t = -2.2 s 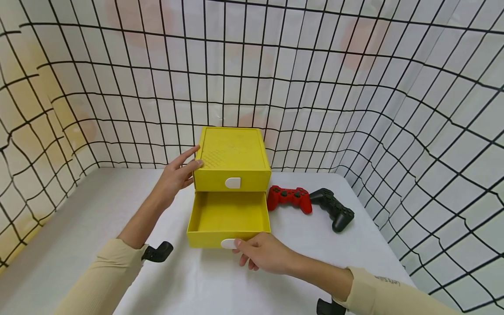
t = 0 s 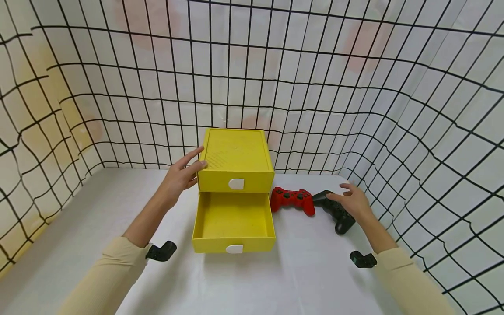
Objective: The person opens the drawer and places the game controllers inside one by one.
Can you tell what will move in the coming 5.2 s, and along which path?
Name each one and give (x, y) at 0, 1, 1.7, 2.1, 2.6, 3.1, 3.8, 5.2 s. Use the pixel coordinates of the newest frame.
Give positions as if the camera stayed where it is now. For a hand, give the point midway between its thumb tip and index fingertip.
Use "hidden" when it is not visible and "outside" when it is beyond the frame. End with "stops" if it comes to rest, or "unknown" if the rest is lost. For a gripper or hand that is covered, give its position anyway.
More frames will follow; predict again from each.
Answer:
black game controller: (335, 208) (334, 207) (341, 199) (333, 191) (312, 191) (292, 198) (252, 205) (235, 215)
right hand: (337, 189) (341, 210) (349, 203) (338, 194) (318, 193) (298, 202) (262, 211) (242, 218)

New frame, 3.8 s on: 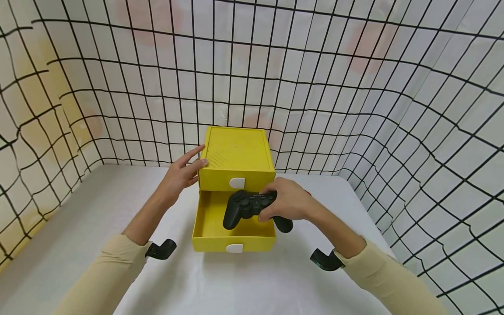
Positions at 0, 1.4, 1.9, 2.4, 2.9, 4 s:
black game controller: (255, 206) (237, 215) (240, 215) (242, 215) (247, 207) (247, 207)
right hand: (263, 211) (243, 218) (243, 219) (248, 211) (260, 217) (267, 214)

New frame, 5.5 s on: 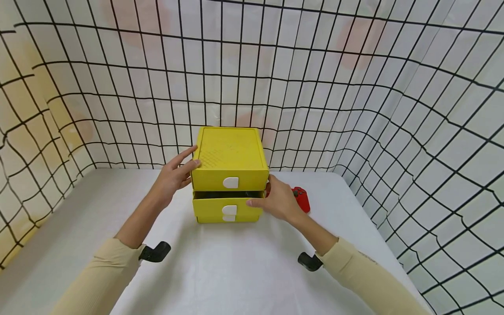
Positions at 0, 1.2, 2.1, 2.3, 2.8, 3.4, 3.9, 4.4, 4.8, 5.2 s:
right hand: (257, 191) (254, 186) (250, 217) (248, 217) (242, 216) (237, 219) (236, 220) (237, 220) (237, 225) (238, 234)

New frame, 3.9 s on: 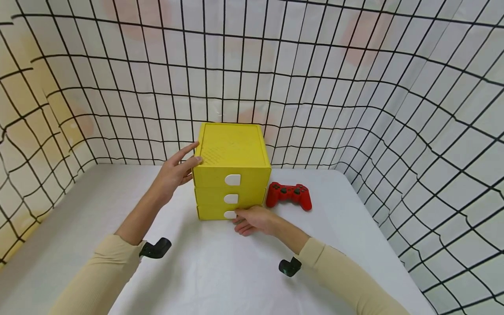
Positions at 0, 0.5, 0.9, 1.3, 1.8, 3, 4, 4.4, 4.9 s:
yellow drawer with white handle: (229, 213) (229, 213) (229, 218) (228, 225) (229, 238) (230, 254) stops
right hand: (238, 217) (238, 217) (238, 223) (240, 231) (241, 248) (256, 260) (292, 176) (300, 178) (298, 185)

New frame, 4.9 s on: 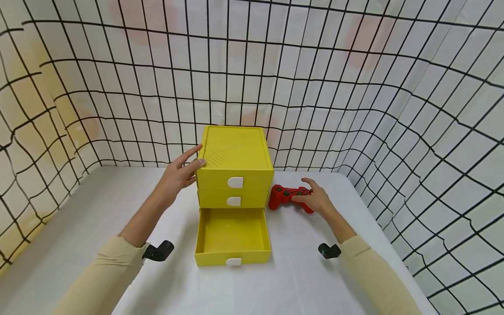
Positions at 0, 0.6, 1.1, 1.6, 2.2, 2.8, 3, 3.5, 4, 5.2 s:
red game controller: (291, 196) (291, 195) (289, 196) (290, 200) (290, 201) (294, 203) (295, 204) (296, 203) (293, 206) (264, 219)
right hand: (301, 187) (298, 191) (298, 195) (299, 200) (299, 202) (304, 204) (306, 203) (307, 201) (304, 205) (274, 218)

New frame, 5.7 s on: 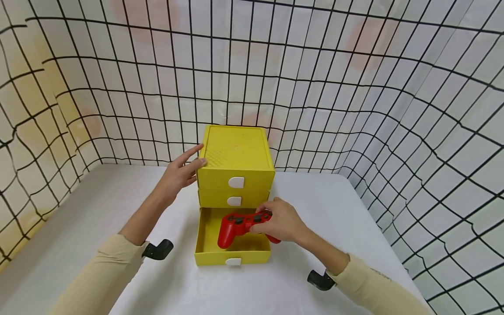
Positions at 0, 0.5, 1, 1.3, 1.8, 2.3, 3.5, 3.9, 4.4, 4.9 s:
red game controller: (247, 223) (239, 224) (236, 225) stops
right hand: (258, 222) (250, 223) (248, 225) (247, 225) (246, 225) (244, 226) (243, 227) (243, 228) (245, 226) (252, 229)

